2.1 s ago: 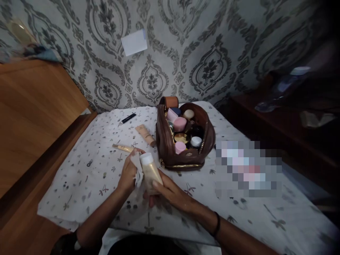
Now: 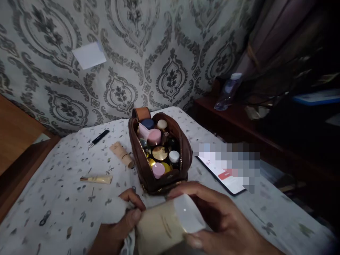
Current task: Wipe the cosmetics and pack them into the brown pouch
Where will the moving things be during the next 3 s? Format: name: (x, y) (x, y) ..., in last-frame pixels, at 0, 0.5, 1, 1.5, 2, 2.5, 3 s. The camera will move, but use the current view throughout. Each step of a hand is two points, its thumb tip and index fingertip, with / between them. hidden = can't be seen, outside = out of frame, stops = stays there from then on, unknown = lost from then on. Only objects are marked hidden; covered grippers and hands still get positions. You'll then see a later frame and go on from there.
large cream tube with white cap: (167, 225) (166, 191) (152, 144) (153, 147) (149, 152) (152, 148) (163, 149)
white wipe: (121, 218) (115, 191) (106, 151) (109, 178) (113, 179) (119, 182) (145, 197)
right hand: (186, 233)/(170, 193) (187, 206)/(173, 181) (157, 158)/(155, 149) (156, 158)/(157, 154) (155, 161)/(157, 159) (156, 145)/(160, 151) (166, 146)/(174, 152)

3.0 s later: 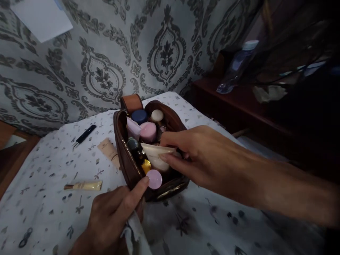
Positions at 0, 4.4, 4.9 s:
large cream tube with white cap: (157, 157) (160, 133) (159, 144)
white wipe: (134, 234) (90, 168) (102, 181)
left hand: (135, 202)/(147, 178) (99, 159)/(106, 150) (103, 179)/(114, 168)
right hand: (162, 153)/(173, 161) (167, 126)/(169, 134) (165, 129)/(168, 146)

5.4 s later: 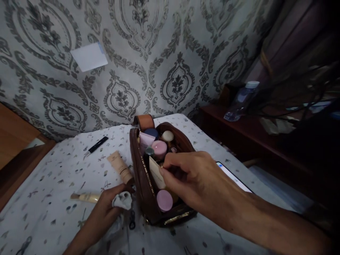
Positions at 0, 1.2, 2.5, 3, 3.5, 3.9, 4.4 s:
large cream tube with white cap: (157, 174) (176, 129) (163, 147) (159, 141) (162, 137) (171, 137) (204, 143)
slim gold tube: (86, 198) (86, 198) (86, 198) (86, 198) (86, 198) (95, 198) (102, 190)
white wipe: (122, 203) (124, 206) hidden (126, 206) (70, 190) (87, 211) (84, 202)
right hand: (164, 168)/(173, 186) (192, 130)/(194, 138) (180, 151)/(171, 148) (168, 151)/(158, 147) (169, 145)/(158, 137) (179, 143)/(167, 131) (212, 146)/(204, 155)

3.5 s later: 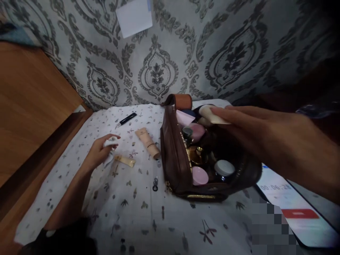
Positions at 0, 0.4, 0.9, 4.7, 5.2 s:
large cream tube with white cap: (214, 116) (231, 116) (300, 125) (294, 118) (293, 125)
slim gold tube: (123, 160) (127, 160) (138, 153) (142, 163) (142, 163)
white wipe: (110, 149) (119, 168) (122, 160) (183, 120) hidden
left hand: (113, 146)/(120, 141) (113, 165)/(123, 158) (132, 157)/(131, 150) (177, 113)/(181, 119) unknown
right hand: (223, 126)/(207, 116) (243, 123)/(225, 108) (323, 130)/(288, 143) (319, 122)/(292, 134) (310, 126)/(283, 137)

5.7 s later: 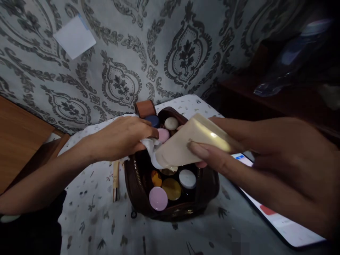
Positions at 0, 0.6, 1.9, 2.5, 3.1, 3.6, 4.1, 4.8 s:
large cream tube with white cap: (189, 143) (146, 150) (136, 146) (138, 162) stops
white wipe: hidden (119, 135) (114, 161) (120, 151) (124, 152) (124, 155) (122, 157) (86, 172)
right hand: (196, 146)/(199, 160) (148, 145)/(149, 145) (136, 151)/(143, 151) (140, 125)/(140, 127) (142, 125)/(137, 126) (137, 124)/(132, 123) (140, 122)/(140, 128) (151, 130)/(149, 140)

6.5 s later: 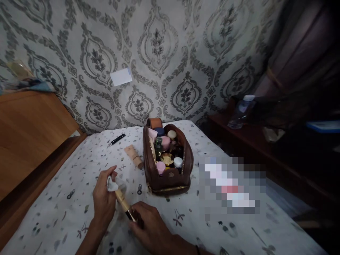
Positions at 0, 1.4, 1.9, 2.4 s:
slim gold tube: (123, 202) (130, 202) (133, 203) (129, 228)
white wipe: (112, 185) (113, 241) (122, 246) (119, 232)
left hand: (114, 178)/(117, 168) (122, 213)/(123, 223) (114, 208)/(120, 202) (111, 218)/(120, 205)
right hand: (133, 225)/(132, 222) (133, 208)/(131, 204) (130, 203)/(133, 209) (133, 216)/(135, 215)

